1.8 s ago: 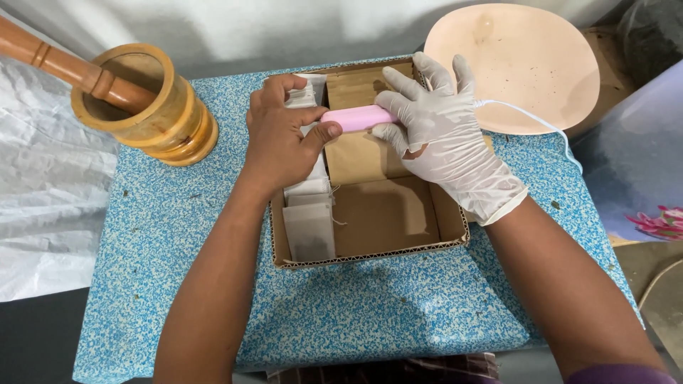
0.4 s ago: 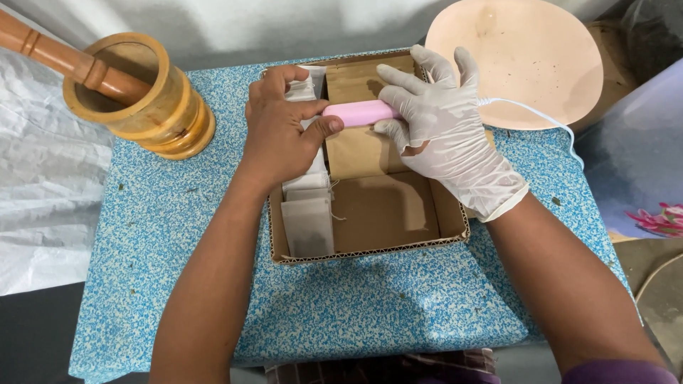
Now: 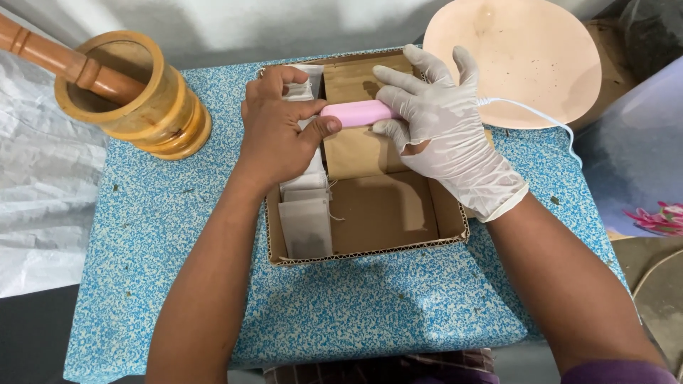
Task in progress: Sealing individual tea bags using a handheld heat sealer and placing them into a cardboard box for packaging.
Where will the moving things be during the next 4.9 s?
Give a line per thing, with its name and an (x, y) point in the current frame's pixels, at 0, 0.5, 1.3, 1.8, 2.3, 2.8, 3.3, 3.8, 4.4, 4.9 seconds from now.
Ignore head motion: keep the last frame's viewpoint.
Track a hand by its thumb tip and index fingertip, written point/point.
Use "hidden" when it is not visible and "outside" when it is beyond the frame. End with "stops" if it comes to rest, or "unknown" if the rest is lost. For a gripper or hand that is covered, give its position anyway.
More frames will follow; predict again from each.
pink handheld heat sealer: (364, 112) (363, 111) (363, 111) (362, 112) (362, 110) (376, 90) (493, 77) (591, 175) (585, 201) (580, 188)
left hand: (341, 115)/(333, 105) (340, 115)/(335, 106) (339, 116)/(333, 105) (338, 115)/(333, 106) (338, 117)/(330, 104) (327, 99)/(325, 54) (438, 86)/(448, 31) (555, 164)/(587, 149) (562, 195)/(572, 183) (553, 178)/(569, 159)
right hand: (371, 124)/(379, 98) (372, 124)/(377, 94) (370, 123)/(378, 93) (369, 124)/(375, 93) (368, 126)/(377, 90) (384, 111)/(390, 57) (484, 119)/(510, 48) (571, 196)/(597, 174) (564, 213)/(599, 186) (571, 191)/(598, 167)

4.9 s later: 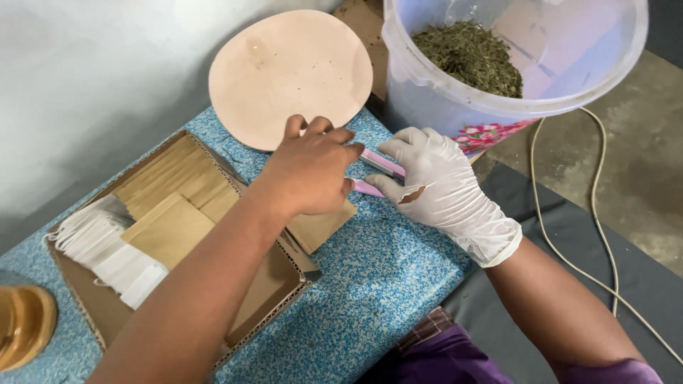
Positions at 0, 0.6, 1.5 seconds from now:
left hand: (348, 182)/(357, 153) (152, 227)/(122, 174) (138, 264)/(107, 239)
right hand: (372, 181)/(378, 150) (191, 206)/(159, 172) (151, 227)/(124, 213)

